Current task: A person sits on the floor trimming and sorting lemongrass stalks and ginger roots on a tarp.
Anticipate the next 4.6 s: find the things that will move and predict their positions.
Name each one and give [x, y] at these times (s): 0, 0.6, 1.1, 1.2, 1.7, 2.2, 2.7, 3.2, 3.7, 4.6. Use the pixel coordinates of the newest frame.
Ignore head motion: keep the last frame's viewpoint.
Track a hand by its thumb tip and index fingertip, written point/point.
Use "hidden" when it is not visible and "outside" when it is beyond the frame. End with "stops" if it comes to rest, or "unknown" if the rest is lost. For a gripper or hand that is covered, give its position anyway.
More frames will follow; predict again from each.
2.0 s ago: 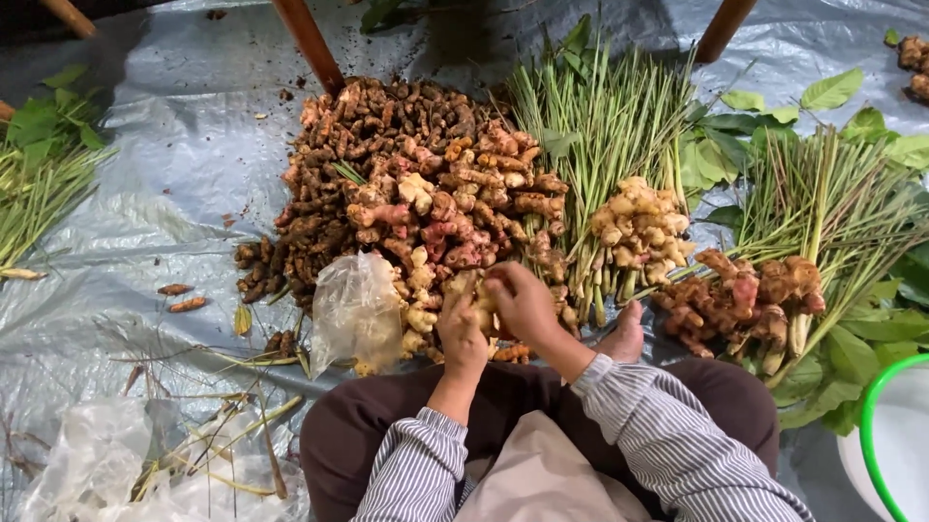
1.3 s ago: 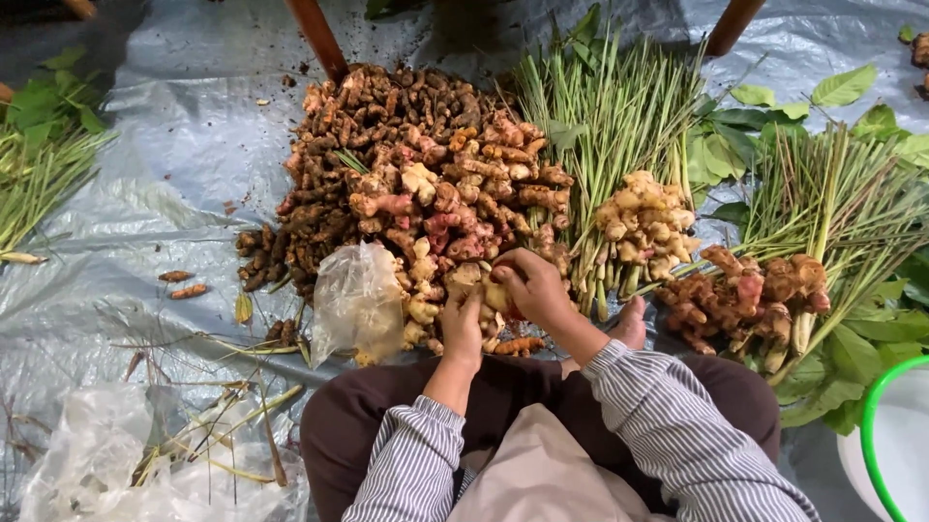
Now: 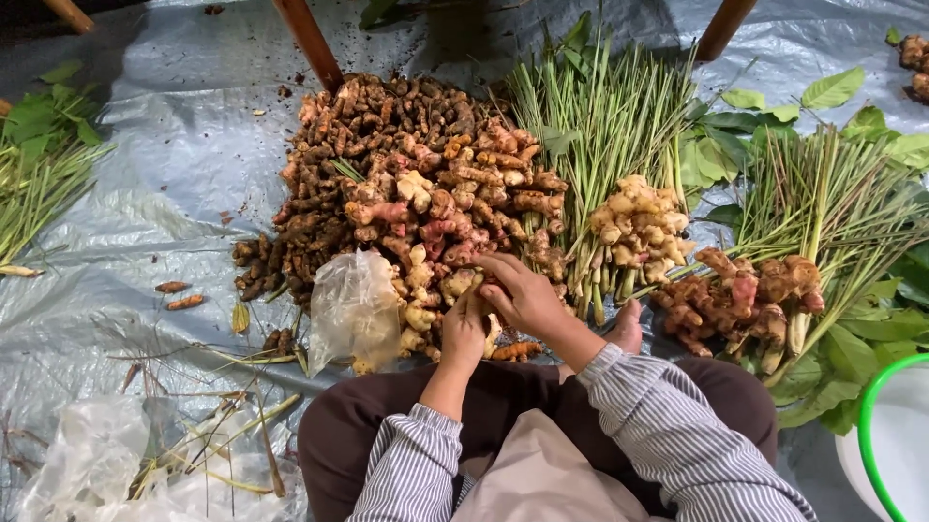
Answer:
red cloth: hidden hidden [567, 312] [565, 308] [528, 327] [527, 333] [525, 339] [530, 323] [638, 248] [638, 252]
pale ginger root: [467, 289] [499, 310] [525, 306] [500, 291] [495, 294] [462, 299] [492, 294] [489, 295] [649, 191] [626, 187]
left hand: [472, 290]/[489, 290] [506, 315]/[498, 291] [517, 320]/[510, 291] [492, 303]/[497, 290] [475, 303]/[488, 308] [441, 287]/[422, 272] [505, 315]/[477, 270] [498, 312]/[469, 265] [504, 313]/[508, 301] [501, 305]/[507, 302]
right hand: [483, 284]/[474, 257] [498, 273]/[506, 282] [530, 247]/[526, 262] [540, 231]/[522, 251] [519, 254]/[501, 263] [464, 318]/[455, 290] [500, 264]/[502, 277] [497, 282]/[500, 278] [695, 183]/[687, 197] [635, 197]/[649, 183]

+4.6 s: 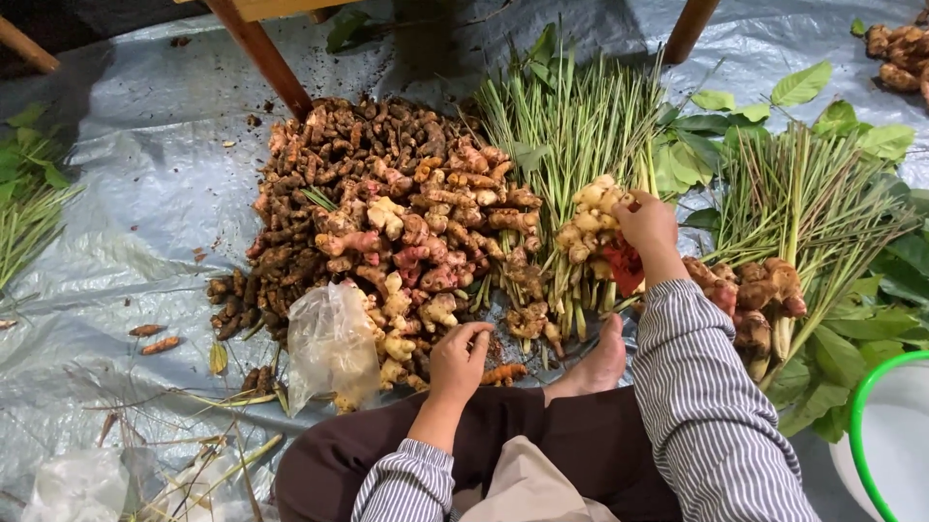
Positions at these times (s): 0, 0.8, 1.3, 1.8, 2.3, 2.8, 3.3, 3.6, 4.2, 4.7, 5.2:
red cloth: [623, 264] [598, 261] [572, 297] [511, 321] [505, 338] [500, 354] [502, 356] [503, 358] [506, 361] [504, 366] [502, 370]
pale ginger root: [395, 296] [395, 296] [395, 293] [431, 301] [479, 321] [464, 307] [457, 331] [478, 334] [449, 320] [447, 335] [473, 319]
left hand: [483, 332]/[490, 328] [382, 314]/[370, 298] [406, 318]/[389, 290] [425, 312]/[430, 299] [469, 330]/[477, 318] [441, 312]/[443, 296] [442, 313]/[447, 290] [469, 329]/[461, 292] [451, 314]/[422, 295] [440, 313]/[450, 347] [463, 324]/[462, 317]
right hand: [617, 209]/[630, 194] [624, 186]/[635, 173] [567, 233]/[580, 213] [492, 283]/[508, 234] [473, 287]/[480, 279] [466, 321]/[471, 289] [452, 328]/[438, 293] [478, 292]/[487, 300] [476, 298]/[476, 305] [450, 336]/[440, 300] [477, 297]/[478, 295]

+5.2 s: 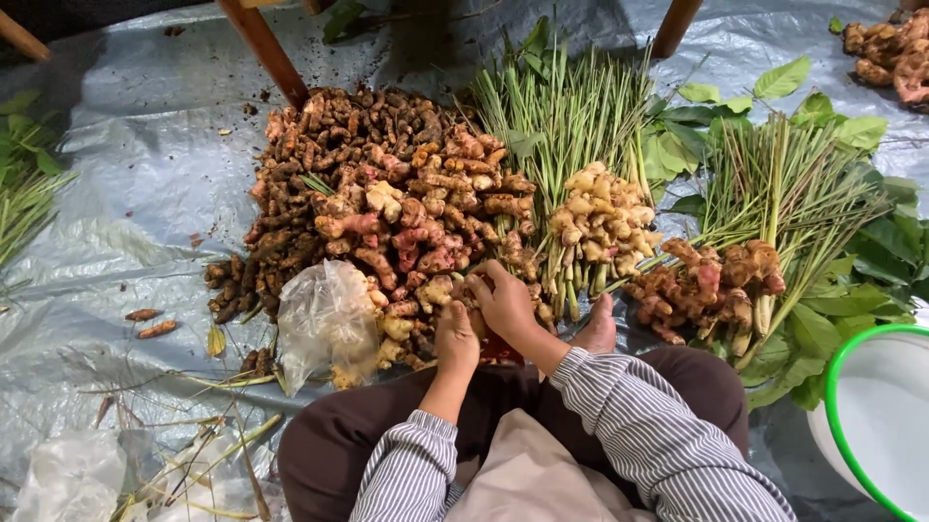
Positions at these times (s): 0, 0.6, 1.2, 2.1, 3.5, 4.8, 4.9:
red cloth: [496, 348] [527, 339] [614, 236] [612, 225] [529, 274] [500, 329] [485, 316]
pale ginger root: [467, 300] [468, 312] [599, 180] [585, 184] stops
pale ginger root: hidden hidden [395, 324] hidden [413, 297] [467, 307] [456, 307]
left hand: [458, 306]/[457, 302] [482, 325]/[450, 275] [446, 296]/[442, 277] [386, 281]/[384, 268] [388, 272]/[362, 286] [465, 298]/[460, 294] [453, 290]/[452, 293]
right hand: [472, 277]/[473, 276] [473, 295]/[485, 303] [605, 193]/[619, 191] [673, 175]/[659, 186] [550, 228]/[531, 223] [485, 275]/[484, 286] [474, 278]/[462, 268]

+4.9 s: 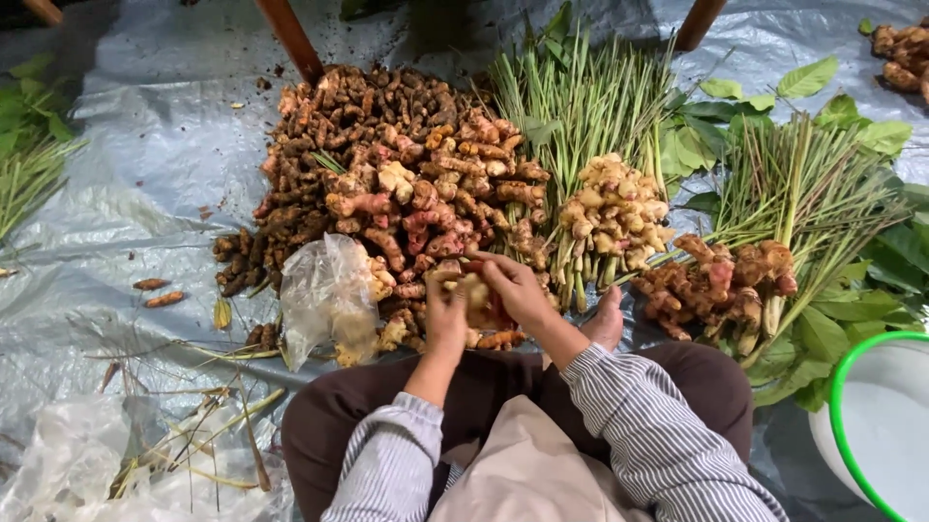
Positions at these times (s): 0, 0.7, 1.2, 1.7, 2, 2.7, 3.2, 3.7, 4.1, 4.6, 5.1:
red cloth: [493, 302] [485, 318] [492, 277] [484, 280] [497, 279] [525, 312] [513, 319] [501, 326] [536, 271] [579, 233] [566, 232]
pale ginger root: [464, 291] [451, 310] [463, 309] [451, 291] [465, 294] [444, 285] [450, 293] [460, 295] [513, 242] [574, 199] [560, 200]
small clear plastic bag: [327, 296] [327, 296] [327, 296] [327, 296] [327, 296] [327, 296] [327, 296] [327, 296] [327, 296] [327, 296] [310, 285]
left hand: [463, 274]/[461, 277] [432, 258]/[457, 305] [433, 266]/[480, 279] [450, 280]/[458, 287] [453, 273]/[450, 268] [426, 280]/[412, 249] [432, 278]/[404, 244] [450, 285]/[425, 249] [426, 272]/[433, 259] [376, 268]/[378, 269] [374, 296]/[359, 279]
right hand: [485, 263]/[473, 253] [464, 288]/[442, 269] [477, 268]/[480, 267] [459, 289]/[468, 255] [474, 279]/[480, 259] [449, 305]/[445, 266] [460, 293]/[456, 262] [464, 281]/[463, 264] [515, 233]/[531, 221] [583, 192]/[610, 193] [555, 198]/[574, 190]

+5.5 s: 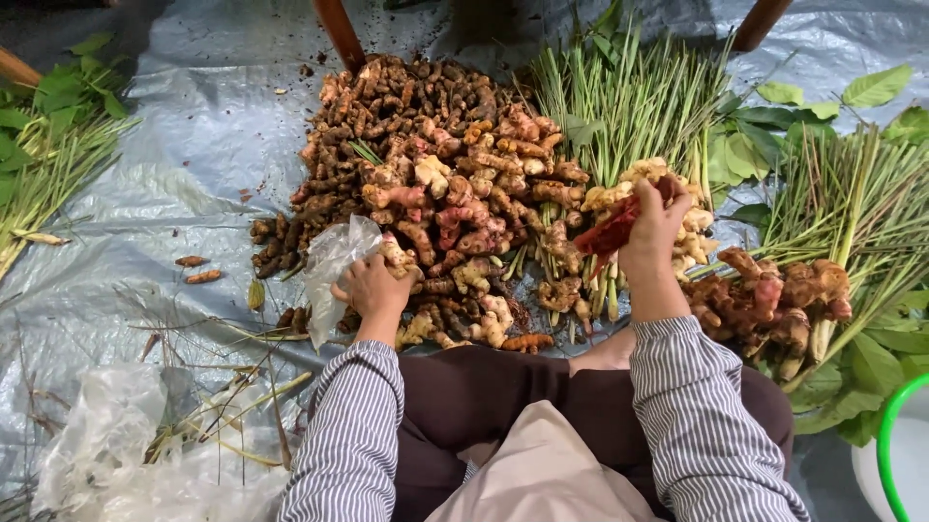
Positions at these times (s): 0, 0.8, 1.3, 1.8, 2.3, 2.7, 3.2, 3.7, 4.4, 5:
red cloth: [611, 231] [552, 260] [517, 278] [505, 266] [514, 279] [479, 292] [523, 312] [483, 273] [491, 282] [501, 277]
pale ginger root: [396, 257] [465, 273] [511, 302] [471, 279] [465, 274] [453, 275] [480, 279] [464, 274] [469, 277] [473, 277]
left hand: [414, 265]/[379, 262] [473, 287]/[466, 277] [522, 312]/[517, 286] [475, 294]/[472, 270] [464, 280]/[459, 265] [445, 269]/[456, 277] [506, 296]/[509, 296] [467, 278]/[486, 300] [523, 317]/[489, 341] [492, 286]/[485, 302]
right hand: [643, 179]/[667, 178] [487, 276]/[486, 248] [518, 246]/[516, 260] [492, 269]/[510, 240] [511, 249]/[518, 236] [479, 275]/[486, 234] [523, 247]/[522, 238] [476, 281]/[479, 247] [476, 290]/[479, 265] [486, 264]/[496, 268]

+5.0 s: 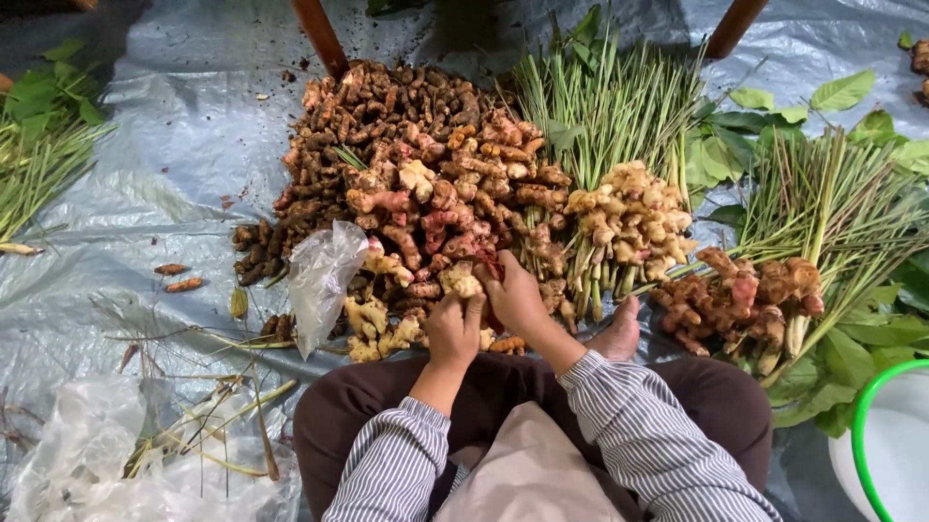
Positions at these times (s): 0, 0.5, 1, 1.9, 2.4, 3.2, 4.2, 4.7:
red cloth: [489, 283] [523, 271] [495, 302] [507, 292] [558, 221] [615, 208] [569, 262] [505, 311]
pale ginger root: [462, 283] [456, 278] [476, 289] [468, 304] [517, 246] [610, 175] stops
small ginger root: [459, 276] [459, 276] [459, 276] [459, 276] [459, 276] [459, 276] [460, 277] [493, 275]
left hand: [481, 291]/[475, 308] [443, 278]/[464, 289] [464, 289]/[461, 272] [469, 283]/[467, 261] [438, 271]/[458, 281] [403, 263]/[400, 255] [453, 272]/[448, 262] [479, 283]/[482, 274]
right hand: [475, 269]/[485, 274] [542, 221]/[517, 244] [497, 258]/[487, 273] [485, 278]/[486, 270] [525, 238]/[532, 200] [607, 220]/[616, 193] [607, 209]/[600, 215] [510, 276]/[508, 255]

